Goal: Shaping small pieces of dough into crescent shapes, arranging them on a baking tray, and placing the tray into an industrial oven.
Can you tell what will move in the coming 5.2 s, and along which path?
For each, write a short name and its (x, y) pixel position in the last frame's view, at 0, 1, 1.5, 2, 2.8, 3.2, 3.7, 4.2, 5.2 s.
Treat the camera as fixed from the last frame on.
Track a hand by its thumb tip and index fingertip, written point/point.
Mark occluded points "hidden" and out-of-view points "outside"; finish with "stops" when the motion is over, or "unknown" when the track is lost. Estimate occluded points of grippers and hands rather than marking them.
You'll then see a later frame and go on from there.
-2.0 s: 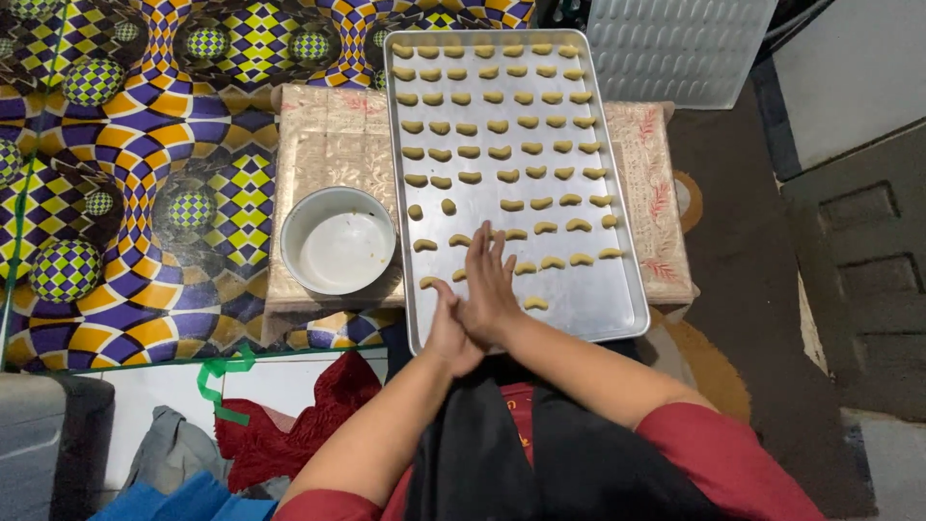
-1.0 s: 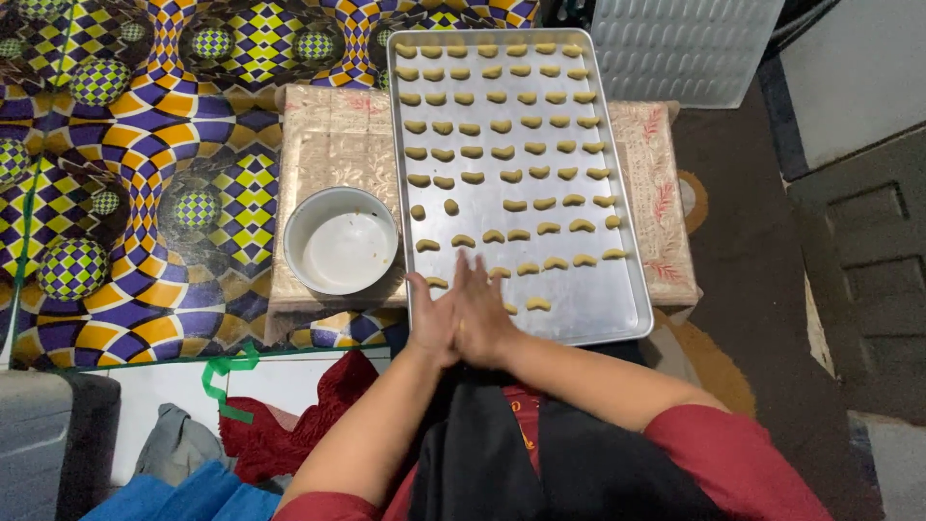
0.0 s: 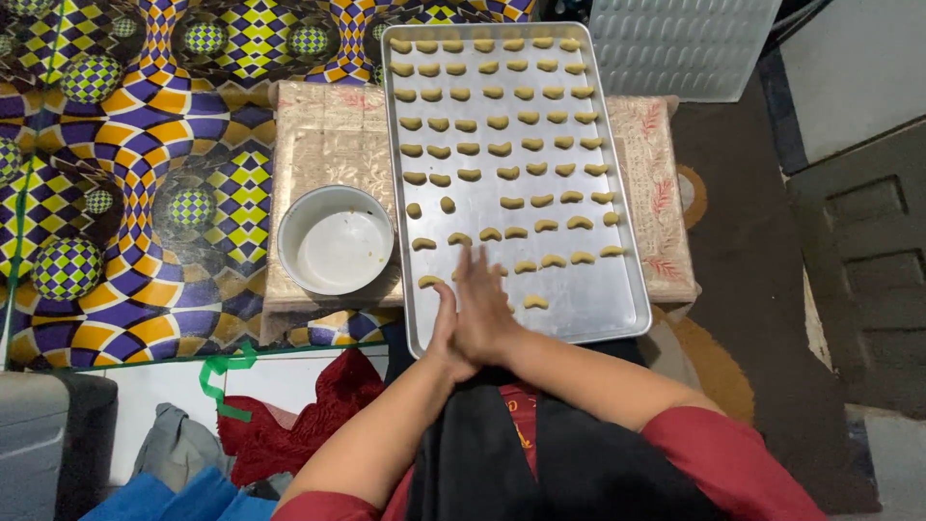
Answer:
left hand: (430, 284)/(482, 279) (418, 279)/(470, 266) (419, 272)/(481, 269) (403, 280)/(472, 259) (407, 286)/(460, 265) (411, 286)/(468, 267) (410, 293)/(473, 272) (414, 294)/(479, 274) (415, 279)/(476, 260)
right hand: (453, 324)/(472, 241) (439, 343)/(460, 258) (442, 337)/(463, 255) (446, 333)/(467, 254) (445, 325)/(464, 252) (440, 331)/(466, 254) (449, 314)/(474, 244) (457, 314)/(482, 238) (451, 322)/(462, 255)

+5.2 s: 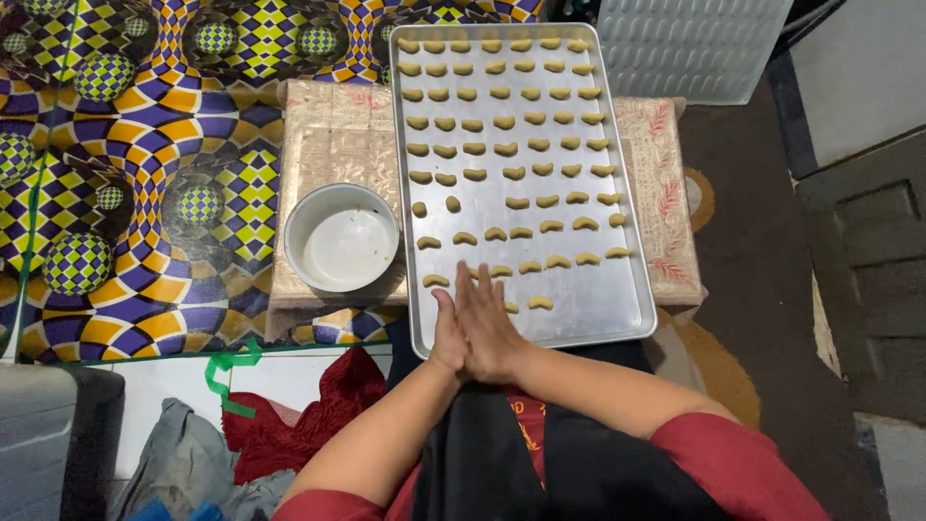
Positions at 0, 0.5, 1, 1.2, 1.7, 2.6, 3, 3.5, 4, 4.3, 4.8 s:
yellow dough piece: hidden hidden (470, 307) (476, 312) (479, 318) (486, 216) (476, 211) (481, 206) (488, 199) stops
yellow dough piece: (453, 204) (453, 204) (453, 204) (453, 204) (453, 204) (453, 204) (453, 204) (453, 216) (459, 312) hidden hidden
left hand: (422, 279)/(483, 262) (423, 287)/(487, 276) (410, 279)/(462, 273) (431, 276)/(465, 274) (462, 275)/(468, 274) (462, 281)/(450, 277) (460, 280)/(450, 277) (442, 280)/(447, 281) (436, 277)/(479, 276) (418, 262)/(476, 262) (426, 263)/(494, 262)
right hand: (457, 323)/(469, 256) (449, 342)/(463, 261) (467, 332)/(469, 297) (477, 323)/(471, 306) (477, 325)/(471, 315) (491, 222)/(490, 210) (480, 216)/(480, 205) (454, 226)/(453, 218) (457, 324)/(454, 278) (451, 349)/(440, 276) (460, 294)/(485, 233)

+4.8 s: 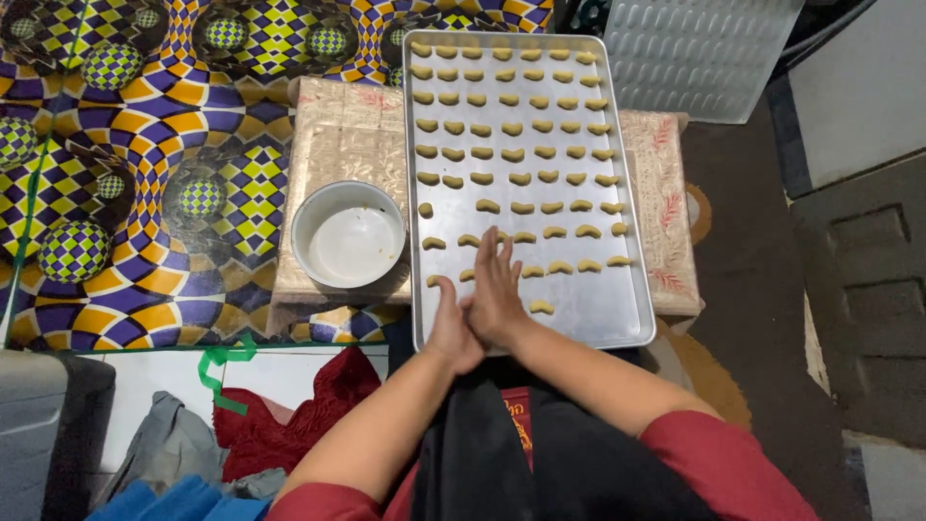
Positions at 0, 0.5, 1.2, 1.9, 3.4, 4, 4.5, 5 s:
left hand: (422, 268)/(490, 269) (430, 269)/(478, 262) (426, 272)/(490, 278) (418, 274)/(478, 269) (411, 280)/(480, 275) (415, 279)/(481, 272) (423, 274)/(474, 263) (421, 274)/(465, 258)
right hand: (456, 300)/(482, 240) (459, 307)/(485, 240) (454, 302)/(483, 239) (440, 327)/(470, 253) (457, 303)/(476, 243) (446, 318)/(467, 251) (430, 354)/(451, 269) (434, 359)/(454, 271)

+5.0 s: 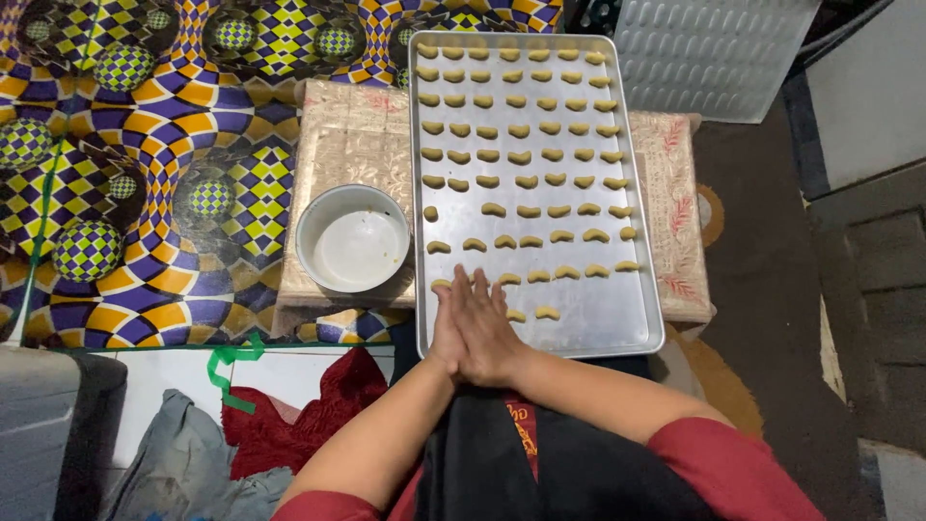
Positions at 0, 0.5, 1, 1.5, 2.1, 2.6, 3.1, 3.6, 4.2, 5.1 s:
left hand: (428, 276)/(472, 260) (423, 280)/(478, 268) (429, 285)/(474, 271) (424, 281)/(485, 271) (425, 283)/(492, 278) (435, 274)/(486, 262) (428, 277)/(477, 264) (428, 277)/(467, 263) (414, 287)/(478, 268) (421, 282)/(478, 275)
right hand: (440, 361)/(460, 273) (443, 375)/(457, 283) (446, 369)/(460, 278) (452, 352)/(465, 273) (464, 329)/(484, 253) (443, 365)/(465, 272) (438, 365)/(458, 273) (439, 356)/(461, 270) (453, 349)/(469, 269) (448, 374)/(458, 283)

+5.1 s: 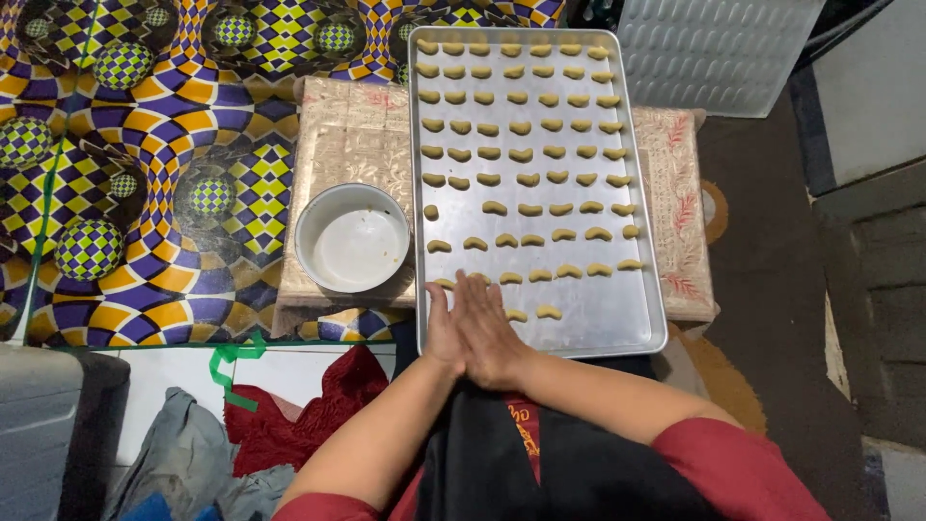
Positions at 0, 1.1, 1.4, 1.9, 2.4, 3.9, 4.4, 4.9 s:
right hand: (450, 373)/(459, 283) (456, 320)/(480, 253) (444, 360)/(460, 275) (453, 361)/(464, 273) (456, 342)/(465, 268) (462, 312)/(478, 247) (467, 304)/(488, 242) (456, 312)/(486, 247)

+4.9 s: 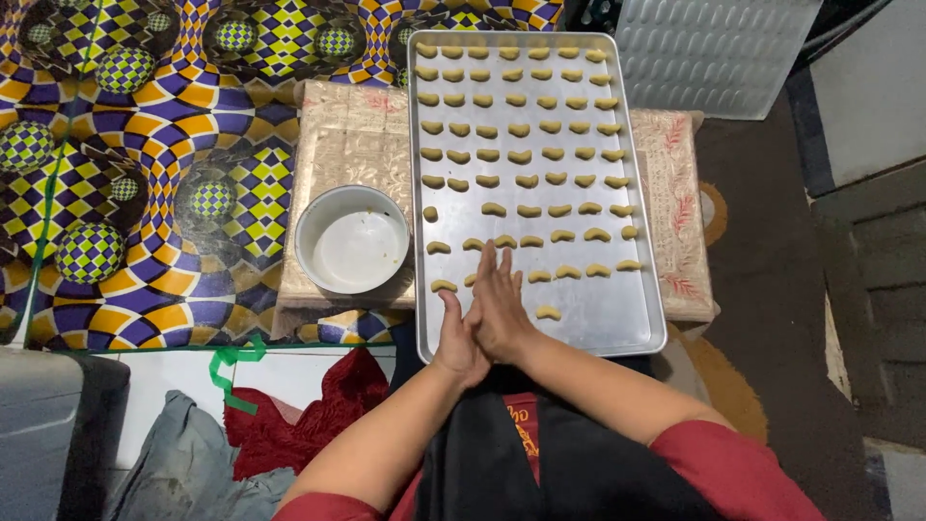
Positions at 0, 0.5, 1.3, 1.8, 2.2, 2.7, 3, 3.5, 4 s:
left hand: (430, 286)/(494, 279) (431, 287)/(489, 276) (439, 285)/(497, 282) (435, 277)/(484, 267) (433, 290)/(490, 278) (433, 287)/(494, 278) (432, 295)/(493, 284) (439, 292)/(495, 292) (406, 280)/(457, 276)
right hand: (457, 312)/(487, 248) (456, 339)/(478, 262) (467, 346)/(476, 264) (457, 375)/(465, 277) (455, 333)/(480, 261) (452, 331)/(479, 257) (466, 319)/(489, 250) (467, 340)/(477, 258) (460, 346)/(465, 293)

